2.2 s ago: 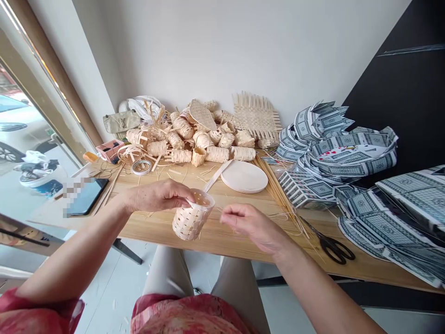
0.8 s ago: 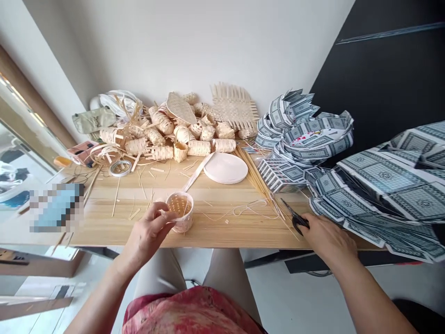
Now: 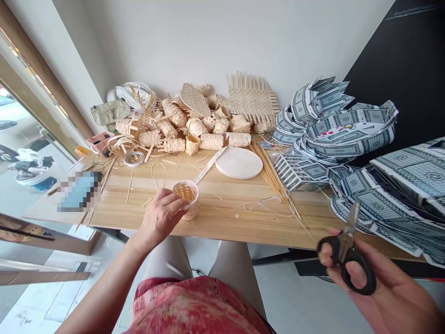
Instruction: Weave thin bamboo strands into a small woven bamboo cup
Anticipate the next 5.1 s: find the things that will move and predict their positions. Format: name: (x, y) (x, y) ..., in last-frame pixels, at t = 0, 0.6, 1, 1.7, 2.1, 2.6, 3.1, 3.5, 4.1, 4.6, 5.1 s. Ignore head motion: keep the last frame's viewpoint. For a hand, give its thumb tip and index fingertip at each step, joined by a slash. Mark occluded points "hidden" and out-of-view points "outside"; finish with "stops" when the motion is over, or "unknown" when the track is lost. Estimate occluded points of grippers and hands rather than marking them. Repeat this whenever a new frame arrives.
small woven bamboo cup: (187, 199) (183, 194) (176, 187) (175, 190) (173, 191) (172, 187) (177, 182) (179, 181) (182, 189) stops
black-handled scissors: (346, 248) (217, 224) (204, 190) (176, 178) (171, 178) (183, 199) (180, 210) (180, 209) (183, 210) (186, 188) (174, 190)
left hand: (187, 206)/(188, 206) (172, 201)/(186, 197) (167, 195)/(176, 196) (164, 199)/(174, 198) (170, 192)/(175, 195) (164, 190)/(169, 191) (166, 194)/(171, 193) (167, 196)/(172, 195) (169, 196)/(175, 195) (172, 194)/(179, 196) (173, 195)/(168, 200)
right hand: (342, 258)/(329, 235) (222, 226)/(203, 222) (200, 205)/(203, 187) (180, 189)/(178, 175) (178, 190)/(175, 177) (198, 203)/(185, 205) (189, 212)/(178, 220) (189, 211)/(177, 218) (190, 215)/(179, 218) (192, 202)/(188, 185) (189, 201)/(178, 186)

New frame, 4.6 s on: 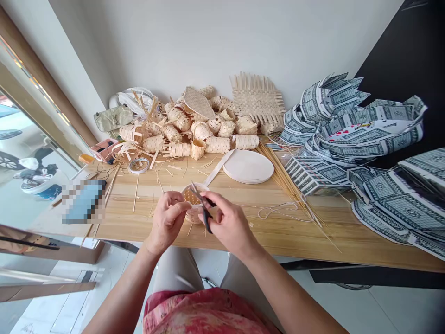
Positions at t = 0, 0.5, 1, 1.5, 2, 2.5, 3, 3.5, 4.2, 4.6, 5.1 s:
small woven bamboo cup: (194, 203) (192, 200) (191, 197) (189, 191) (196, 197) (197, 204) (196, 203) (194, 203) (193, 205) (195, 206) (197, 205)
black-handled scissors: (203, 204) (192, 204) (190, 205) (207, 235) (198, 234) (200, 234) (203, 234) (199, 233) (194, 237) (199, 238) (202, 236)
left hand: (183, 205)/(191, 207) (183, 205)/(178, 211) (184, 206)/(181, 213) (177, 197)/(174, 204) (176, 197)/(176, 207) (179, 200)/(175, 204) (181, 210)/(183, 207) (176, 207)/(179, 207) (177, 207)/(177, 210) (179, 206)/(179, 209) (181, 205)/(183, 208)
right hand: (204, 214)/(200, 195) (201, 213)/(189, 197) (201, 210)/(188, 196) (197, 240)/(196, 233) (193, 237)/(189, 235) (201, 237)/(191, 235) (206, 237)/(192, 237) (199, 236)/(189, 236) (190, 239)/(184, 233) (195, 239)/(185, 233) (201, 238)/(189, 234)

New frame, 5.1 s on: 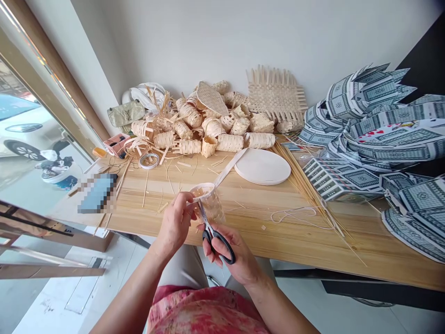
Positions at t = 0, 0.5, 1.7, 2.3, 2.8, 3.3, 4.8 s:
small woven bamboo cup: (207, 203) (208, 203) (211, 203) (212, 202) (214, 202) (206, 200) (212, 211)
black-handled scissors: (212, 235) (214, 233) (222, 237) (225, 240) (228, 243) (222, 242) (224, 200)
left hand: (191, 203)/(193, 206) (192, 204)/(194, 208) (196, 208)/(200, 212) (197, 210)/(202, 215) (197, 210)/(201, 217) (197, 210)/(198, 213) (204, 212)/(203, 218)
right hand: (212, 237)/(198, 232) (214, 235)/(204, 236) (227, 236)/(209, 239) (229, 235)/(214, 245) (229, 237)/(216, 249) (225, 240)/(209, 245) (227, 210)/(221, 196)

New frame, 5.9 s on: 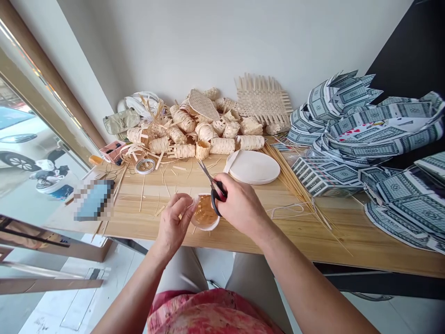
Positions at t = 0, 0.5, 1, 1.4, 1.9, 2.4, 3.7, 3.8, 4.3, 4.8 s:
small woven bamboo cup: (205, 211) (209, 211) (208, 217) (213, 214) (218, 220) (223, 211) (216, 214) (216, 215) (221, 213) (219, 210)
black-handled scissors: (213, 186) (232, 204) (244, 202) (255, 205) (232, 195) (240, 190) (264, 193) (258, 198) (246, 204) (240, 196)
left hand: (194, 205)/(195, 209) (200, 207)/(205, 207) (213, 205)/(212, 210) (217, 198)/(212, 205) (215, 199)/(213, 207) (204, 193)/(212, 186) (216, 223)/(210, 187) (215, 222)/(210, 188) (214, 225)/(221, 191) (223, 212)/(224, 200)
right hand: (218, 197)/(211, 188) (223, 206)/(226, 194) (229, 209)/(232, 196) (241, 211)/(243, 200) (236, 202)/(228, 190) (238, 197)/(235, 186) (250, 203)/(251, 187) (247, 203)/(247, 189) (237, 211)/(236, 194) (228, 202)/(229, 187)

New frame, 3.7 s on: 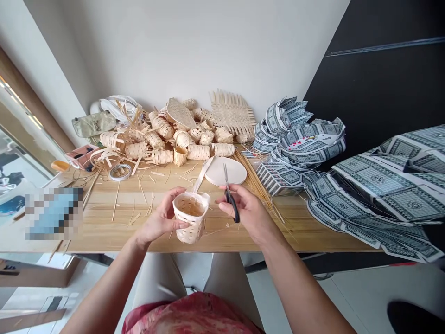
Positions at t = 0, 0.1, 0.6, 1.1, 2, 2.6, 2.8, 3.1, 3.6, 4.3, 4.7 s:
small woven bamboo cup: (189, 217) (189, 218) (194, 216) (192, 214) (197, 218) (198, 218) (198, 218) (201, 220) (202, 222) stops
black-handled scissors: (229, 196) (225, 200) (216, 206) (210, 199) (236, 231) (226, 231) (225, 229) (226, 231) (226, 234) stops
short white ribbon piece: hidden hidden hidden (200, 206) (205, 204) (208, 206) (209, 206) (212, 208) (213, 208) stops
left hand: (189, 226)/(184, 192) (188, 225)/(184, 193) (188, 229)/(195, 195) (196, 215)/(197, 204) (206, 209)/(202, 210) (211, 209)/(206, 211) (212, 210)/(207, 212) (215, 208)/(208, 212) (215, 207)/(209, 212) (215, 209)/(210, 214) (217, 211)/(211, 216)
right hand: (218, 205)/(220, 190) (215, 206)/(217, 192) (208, 213)/(208, 198) (200, 205)/(201, 192) (238, 243)/(230, 227) (230, 239)/(224, 228) (232, 236)/(226, 229) (230, 238)/(225, 230) (231, 239)/(226, 231) (237, 245)/(235, 239) (234, 243)/(234, 238)

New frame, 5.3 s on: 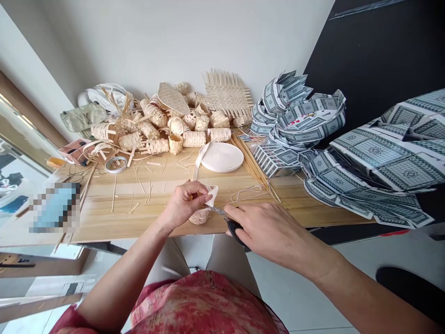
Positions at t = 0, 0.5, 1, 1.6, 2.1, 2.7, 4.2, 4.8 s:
black-handled scissors: (229, 221) (228, 222) (230, 223) (229, 223) (227, 222) (301, 199) (307, 200) (307, 200)
short white ribbon piece: (212, 195) (213, 197) (214, 198) (215, 197) (214, 198) (197, 183) (159, 189) hidden
left hand: (213, 194)/(208, 200) (216, 196)/(210, 203) (216, 197)/(211, 204) (217, 196)/(212, 204) (215, 196)/(210, 203) (194, 183)/(190, 180) (199, 210)/(202, 214) (195, 198)/(203, 189)
right hand: (237, 222)/(235, 222) (234, 223)/(238, 224) (236, 223)/(237, 224) (236, 223)/(237, 223) (237, 220)/(234, 222) (301, 210)/(294, 206) (268, 204)/(258, 201) (211, 193)/(206, 194)

